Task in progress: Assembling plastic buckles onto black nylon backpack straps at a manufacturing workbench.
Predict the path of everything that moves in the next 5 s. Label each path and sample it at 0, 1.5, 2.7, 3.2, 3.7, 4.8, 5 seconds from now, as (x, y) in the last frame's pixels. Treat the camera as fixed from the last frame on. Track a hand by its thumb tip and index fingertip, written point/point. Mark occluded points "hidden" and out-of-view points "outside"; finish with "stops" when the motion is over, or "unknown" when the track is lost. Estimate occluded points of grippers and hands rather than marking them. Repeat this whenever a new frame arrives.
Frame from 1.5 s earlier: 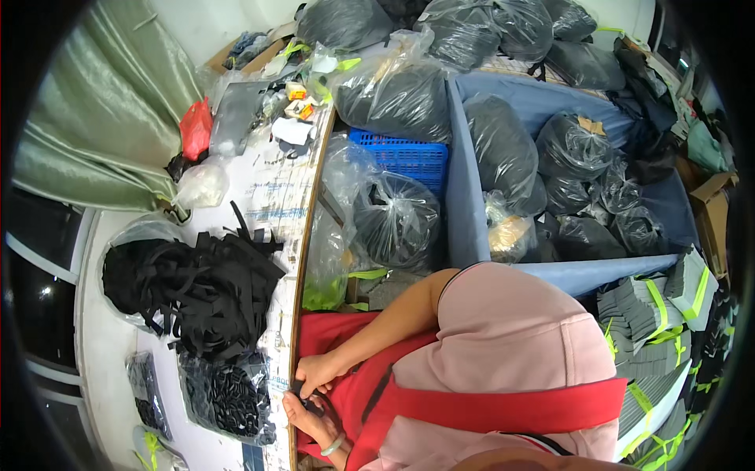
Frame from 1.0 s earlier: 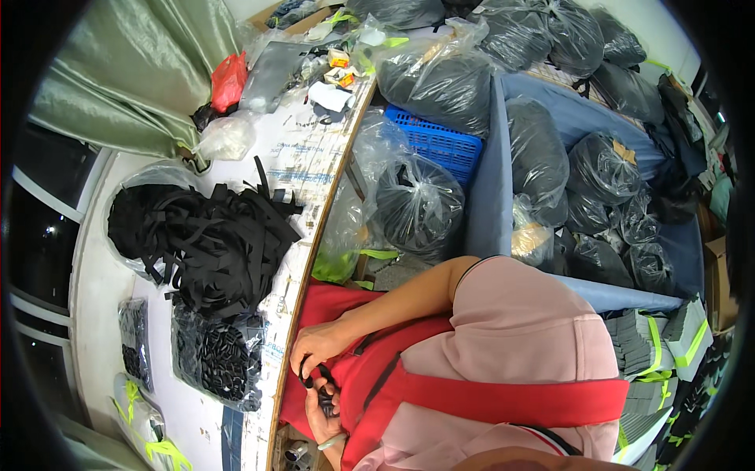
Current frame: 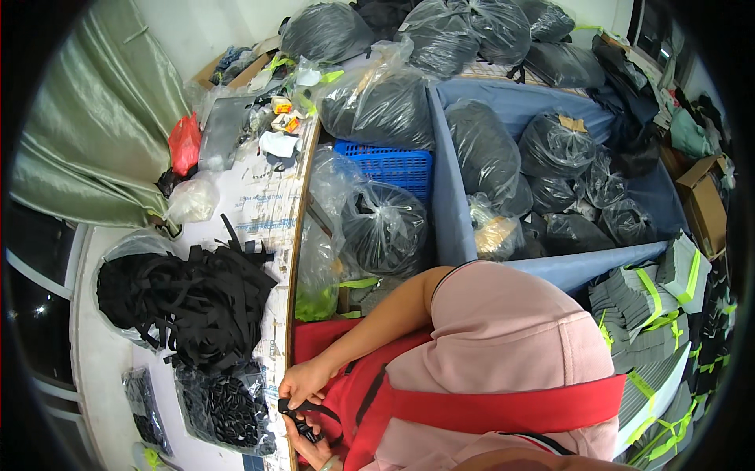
black nylon strap: (314, 407) (324, 407) (320, 398) (302, 406) (307, 466) (319, 437) (329, 457)
black plastic buckle: (284, 406) (303, 410) (302, 403) (290, 412) (301, 424) (311, 435) outside
left hand: (286, 414)/(296, 414) (305, 416)/(310, 412) (311, 408)/(305, 406) (300, 414)/(295, 413) (298, 429)/(301, 423) (312, 443)/(308, 440) outside
right hand: (293, 410)/(296, 411) (308, 408)/(319, 410) (305, 396)/(315, 401) (287, 405)/(297, 409) (295, 419)/(295, 417) (305, 429)/(317, 430) (297, 422)/(306, 422)

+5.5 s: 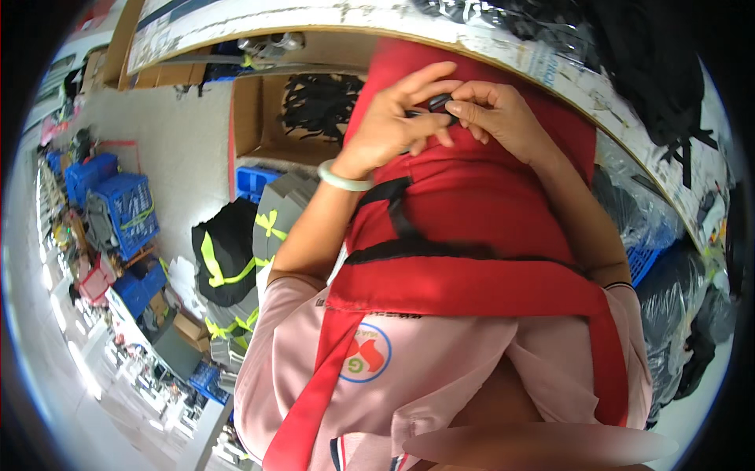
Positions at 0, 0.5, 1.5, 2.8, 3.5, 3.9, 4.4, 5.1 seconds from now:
black nylon strap: hidden hidden hidden (530, 126) (511, 117) (476, 132) hidden hidden
black plastic buckle: (440, 104) (489, 133) (497, 116) (510, 79) (504, 85) (484, 114) hidden hidden
left hand: (444, 122)/(452, 77) (484, 117)/(481, 141) (488, 105)/(494, 120) (505, 98)/(507, 85) (497, 88)/(497, 81) (466, 114)/(474, 107) (307, 83)/(306, 67) (469, 113)/(479, 68)
right hand: (453, 107)/(448, 112) (501, 131)/(492, 121) (638, 92)/(643, 81) (530, 91)/(514, 92) (522, 107)/(521, 100) (506, 106)/(499, 119) (629, 86)/(630, 79) (508, 92)/(495, 96)

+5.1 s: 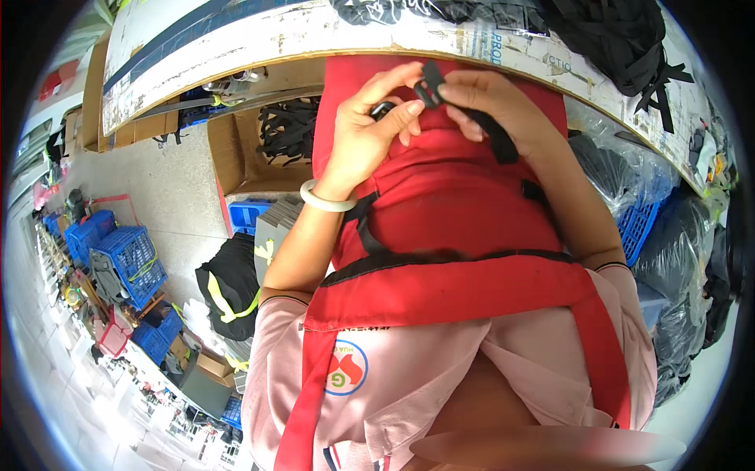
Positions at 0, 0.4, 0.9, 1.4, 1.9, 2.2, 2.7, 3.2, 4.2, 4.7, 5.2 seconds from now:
black nylon strap: (486, 124) (463, 123) (467, 116) (463, 117) (445, 101) (433, 105) (394, 134) (289, 135) hidden hidden hidden
black nylon strap: hidden hidden hidden hidden hidden hidden hidden outside (530, 88) (529, 106) (453, 102)
black plastic buckle: (426, 93) (418, 75) (425, 74) (425, 82) (420, 82) (422, 81) (397, 118) hidden hidden hidden hidden
left hand: (417, 112)/(417, 64) (418, 89)/(420, 84) (421, 90)/(417, 79) (422, 98)/(416, 86) (411, 87)/(418, 86) (414, 91)/(414, 80) (386, 123)/(392, 111) (213, 162)/(212, 155) (398, 63)/(426, 89) (400, 66)/(431, 96) (424, 88)/(430, 79)
right hand: (450, 81)/(441, 88) (446, 89)/(443, 105) (448, 80)/(441, 95) (443, 77)/(430, 81) (449, 96)/(449, 94) (435, 99)/(447, 114) (409, 106)/(404, 122) (554, 23)/(561, 19) (425, 117)/(415, 98) (422, 124)/(412, 100) (442, 69)/(437, 79)

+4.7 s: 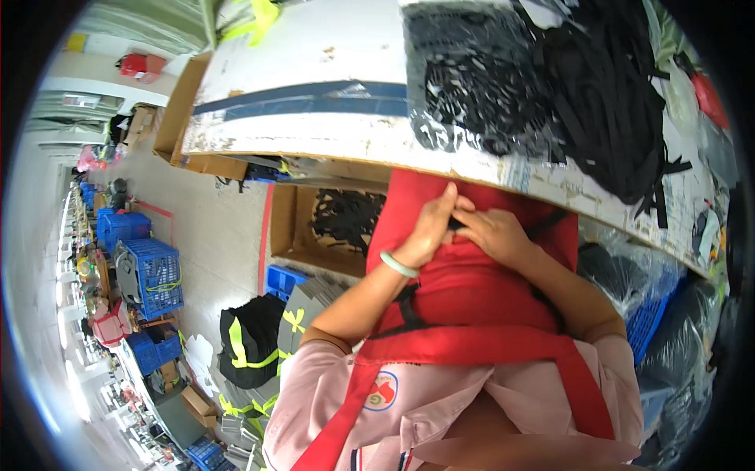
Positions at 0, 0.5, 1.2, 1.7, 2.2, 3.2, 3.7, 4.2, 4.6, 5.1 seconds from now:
black nylon strap: (543, 224) (485, 219) (479, 229) (487, 226) (472, 216) (385, 219) hidden hidden hidden hidden
black plastic buckle: hidden (471, 199) (458, 189) (464, 195) (461, 205) (325, 236) hidden hidden hidden hidden
black plastic buckle: hidden hidden hidden hidden hidden hidden (391, 212) (444, 208) (469, 197) (462, 196)
left hand: (450, 187)/(469, 213) (466, 207)/(470, 200) (462, 203)/(464, 205) (462, 210)/(463, 200) (449, 203)/(459, 208) (311, 227)/(317, 221) (390, 224)/(396, 199) (441, 214)/(447, 214) (464, 211)/(468, 204) (463, 212)/(466, 209)
right hand: (460, 235)/(455, 215) (481, 192)/(476, 199) (473, 202)/(472, 217) (478, 196)/(468, 206) (474, 207)/(471, 202) (514, 195)/(511, 193) (583, 165)/(583, 156) (585, 165)/(589, 162) (482, 221)/(481, 220) (487, 215)/(483, 224)

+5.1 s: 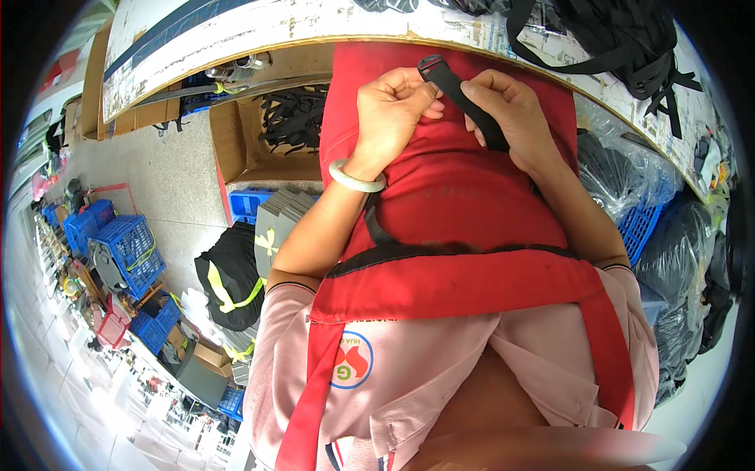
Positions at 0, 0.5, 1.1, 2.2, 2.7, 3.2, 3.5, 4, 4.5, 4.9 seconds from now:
black nylon strap: (472, 110) (469, 106) (449, 82) (282, 94) hidden hidden hidden hidden hidden hidden
black plastic buckle: (431, 66) (435, 74) (429, 76) (261, 108) hidden hidden hidden hidden hidden hidden
handful of black plastic buckles: hidden hidden hidden hidden hidden outside outside (438, 53) (436, 133) (426, 129)
left hand: (435, 86)/(438, 82) (432, 88)/(431, 80) (414, 73)/(424, 66) (266, 115)/(259, 102) outside outside outside (460, 38)/(463, 37) (440, 87)/(473, 125) (433, 91)/(455, 101)
right hand: (470, 87)/(464, 98) (458, 70)/(451, 79) (459, 89)/(460, 84) (431, 97)/(430, 102) (437, 101)/(437, 105) (437, 98)/(436, 101) (456, 53)/(450, 46) (482, 62)/(478, 48) (469, 81)/(457, 80) (480, 87)/(467, 82)

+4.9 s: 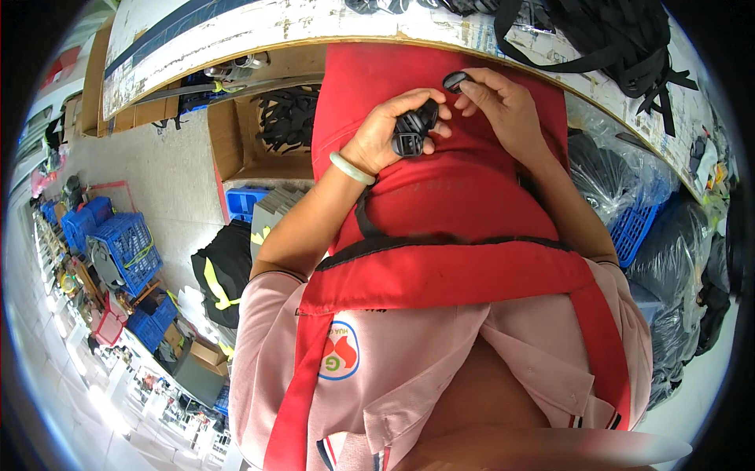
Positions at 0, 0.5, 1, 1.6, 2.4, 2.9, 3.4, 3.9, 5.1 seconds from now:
black nylon strap: (537, 66) (537, 66) (537, 66) (501, 45) (482, 63) (480, 106) (473, 123) (477, 96) (464, 106)
handful of black plastic buckles: (414, 127) (406, 113) (428, 119) (410, 69) (428, 75) (425, 91) (419, 93) (425, 106) (413, 89)
left hand: (421, 89)/(443, 99) (397, 76)/(415, 78) (438, 104)/(445, 108) (422, 51)/(430, 59) (427, 43)/(450, 49) (430, 55)/(444, 66) (419, 58)/(435, 68) (429, 73)/(448, 82) (437, 87)/(438, 74)
right hand: (467, 85)/(454, 81) (428, 135)/(416, 127) (457, 95)/(455, 89) (499, 10)/(502, 16) (474, 36)/(485, 31) (470, 75)/(462, 77) (464, 79)/(453, 87) (471, 80)/(464, 85) (465, 73)/(450, 85)

